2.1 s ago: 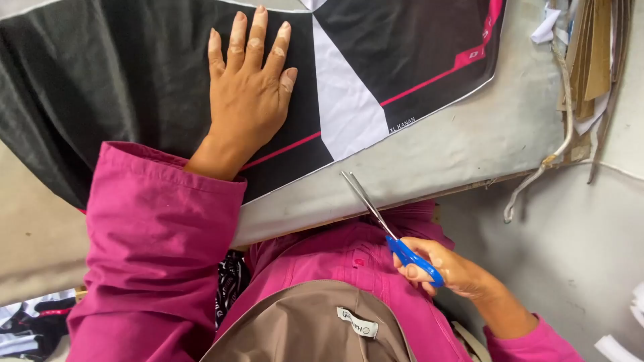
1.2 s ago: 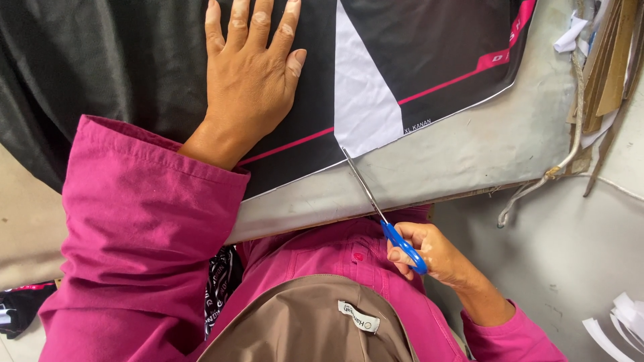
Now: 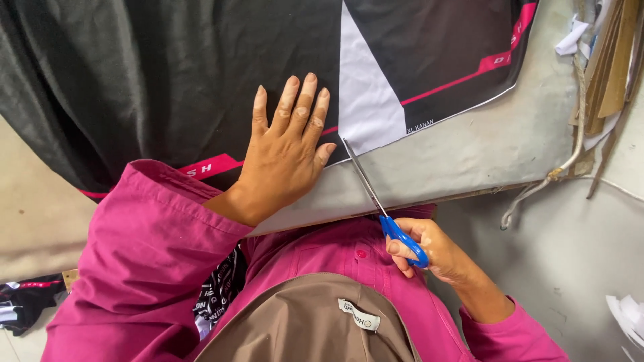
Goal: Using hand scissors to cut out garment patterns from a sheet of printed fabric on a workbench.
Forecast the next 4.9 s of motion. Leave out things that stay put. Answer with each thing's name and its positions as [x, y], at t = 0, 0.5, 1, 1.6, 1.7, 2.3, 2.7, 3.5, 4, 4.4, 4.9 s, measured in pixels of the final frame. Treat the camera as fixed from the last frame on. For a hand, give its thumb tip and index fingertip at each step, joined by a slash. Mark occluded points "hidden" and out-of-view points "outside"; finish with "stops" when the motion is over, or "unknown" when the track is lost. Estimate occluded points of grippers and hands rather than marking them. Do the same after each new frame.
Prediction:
blue-handled scissors: [381, 207] [376, 206] [373, 208] [358, 203] [356, 202] [342, 204] [341, 193] [341, 180] [341, 172] [341, 160] [339, 146]
right hand: [387, 247]/[397, 253] [378, 246]/[389, 248] [370, 245]/[389, 253] [354, 239]/[361, 252] [350, 237]/[356, 251] [330, 238]/[335, 252] [331, 222]/[328, 238] [331, 210]/[330, 228] [330, 202]/[332, 221] [330, 191]/[332, 210] [330, 177]/[331, 198]

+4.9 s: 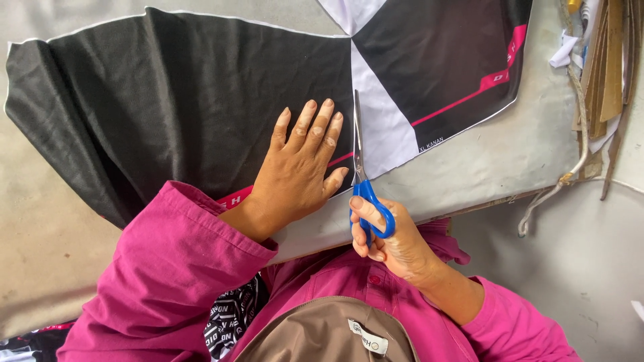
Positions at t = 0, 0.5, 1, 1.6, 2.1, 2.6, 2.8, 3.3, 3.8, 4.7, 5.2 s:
blue-handled scissors: [359, 170] [359, 157] [359, 143] [359, 132] [358, 125] [358, 119] [358, 120] [362, 124] [423, 206] [548, 153] [564, 103]
black fabric panel with pink stripe: [194, 109] [194, 109] [194, 109] [194, 109] [194, 109] [194, 109] [194, 109] [195, 111] [173, 126] outside hidden
left hand: [346, 169]/[340, 116] [346, 168]/[339, 116] [347, 168]/[339, 115] [348, 166]/[338, 115] [343, 166]/[339, 115] [341, 168]/[341, 116] [342, 168]/[340, 116] [343, 166]/[341, 120] [294, 141]/[285, 132] [15, 272]/outside [143, 143]/[147, 124]
right hand: [353, 200]/[355, 220] [352, 185]/[352, 208] [352, 169]/[352, 192] [352, 155]/[352, 179] [352, 148]/[352, 174] [352, 138]/[351, 166] [351, 140]/[352, 166] [357, 142]/[358, 170] [437, 251]/[457, 250] [556, 200]/[523, 187] [571, 137]/[592, 125]

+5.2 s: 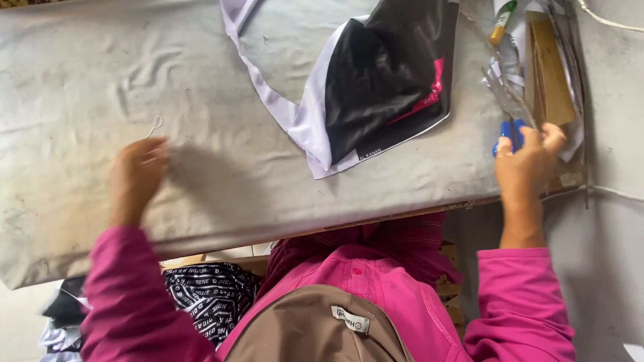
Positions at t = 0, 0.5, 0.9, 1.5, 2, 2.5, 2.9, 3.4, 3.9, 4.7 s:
blue-handled scissors: [508, 116] [511, 115] [511, 115] [511, 115] [511, 115] [511, 115] [511, 115] [507, 116] [511, 127] [367, 218]
black and white printed fabric sheet marked XL KANAN: [384, 82] [381, 81] [378, 80] [373, 102] [369, 101] [357, 75] [357, 92] stops
white triangular fabric scrap: hidden [326, 137] [322, 122] [302, 142] stops
left hand: [163, 155]/[168, 145] [155, 28]/[149, 20] [312, 161]/[312, 152] [283, 145]/[290, 144] [253, 71]/[253, 63] [203, 50]/[206, 39] [264, 73]/[257, 52] [327, 184]/[322, 155] [328, 191]/[320, 160] [329, 193]/[314, 159]
right hand: [507, 141]/[522, 128] [415, 148]/[420, 131] [449, 113]/[458, 103] [446, 126]/[449, 136] [345, 36]/[360, 12] outside [463, 95]/[460, 83] [508, 151]/[515, 139] [516, 166]/[526, 154] [388, 243]/[379, 257]

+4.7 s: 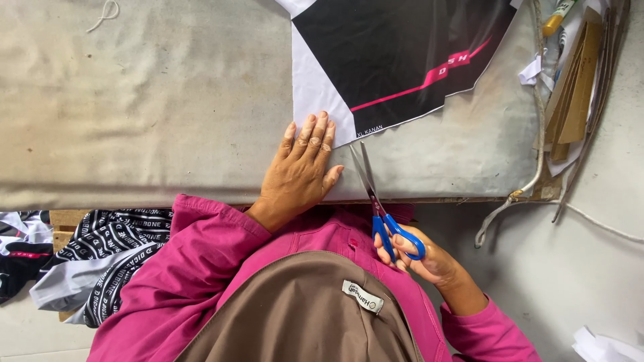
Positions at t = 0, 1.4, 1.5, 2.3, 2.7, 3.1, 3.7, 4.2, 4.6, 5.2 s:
blue-handled scissors: [374, 201] [365, 190] [365, 190] [364, 182] [366, 178] [375, 174] [392, 160] [385, 154] [377, 145] [370, 136]
right hand: [394, 234]/[376, 243] [365, 217]/[362, 227] [365, 217]/[363, 228] [364, 208]/[362, 220] [366, 204]/[365, 216] [377, 201]/[380, 210] [400, 188]/[409, 195] [395, 182]/[404, 189] [386, 173]/[393, 181] [376, 167]/[387, 175]

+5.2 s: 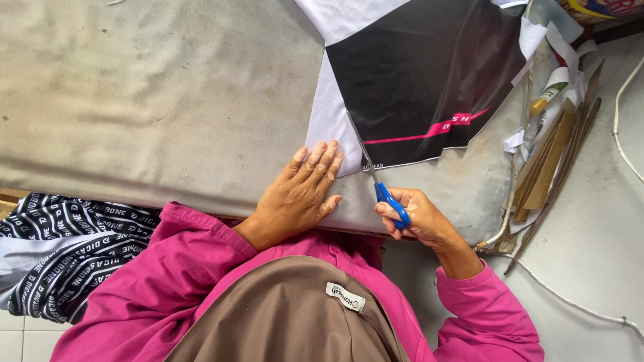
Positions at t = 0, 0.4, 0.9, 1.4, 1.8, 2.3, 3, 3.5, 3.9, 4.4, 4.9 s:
blue-handled scissors: [373, 175] [369, 165] [363, 155] [358, 142] [355, 132] [353, 123] [446, 167] [511, 201] [520, 232] [507, 244] [492, 256]
black and white printed fabric sheet marked XL KANAN: [419, 80] [419, 80] [419, 80] [419, 80] [419, 80] [419, 80] [419, 80] [419, 80] [437, 80] outside [234, 26]
left hand: [340, 196]/[343, 154] [339, 195]/[343, 153] [339, 194]/[342, 152] [339, 194]/[342, 153] [338, 194]/[341, 153] [337, 195]/[339, 153] [314, 162]/[310, 162] outside [353, 65]/[346, 60] outside [369, 97]/[375, 95]
right hand: [375, 205]/[382, 215] [370, 195]/[376, 205] [363, 184]/[370, 194] [360, 171]/[362, 183] [356, 162]/[359, 175] [353, 152]/[356, 164] [429, 199]/[424, 205] [491, 216]/[487, 224] [498, 247]/[482, 246] [475, 262]/[469, 263] [463, 275]/[456, 273]

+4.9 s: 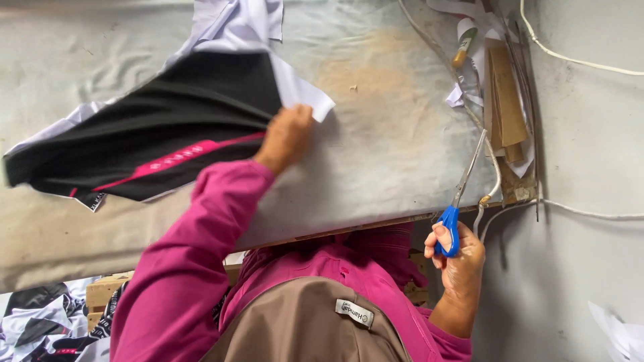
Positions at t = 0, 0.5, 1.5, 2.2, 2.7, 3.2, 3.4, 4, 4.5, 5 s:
blue-handled scissors: [457, 196] [444, 197] [386, 117] [380, 152] [370, 224] [366, 218] [366, 214] [369, 215] [364, 209] [348, 206]
black and white printed fabric sheet marked XL KANAN: [181, 121] [251, 148] [243, 138] [234, 144] [237, 144] [226, 144] stops
left hand: [304, 122]/[304, 118] [286, 53]/[271, 49] [173, 209]/[157, 208] [221, 175]/[225, 165] [220, 83]/[219, 73] [313, 134]/[311, 108] [313, 136]/[310, 107] [325, 171]/[314, 120] stops
right hand: [438, 226]/[435, 227] [427, 225]/[427, 230] [389, 155]/[399, 142] [379, 182]/[382, 190] [378, 254]/[374, 259] [378, 244]/[377, 253] [374, 240]/[380, 247] [374, 243]/[384, 244] [369, 235]/[379, 240] [348, 231]/[356, 238]

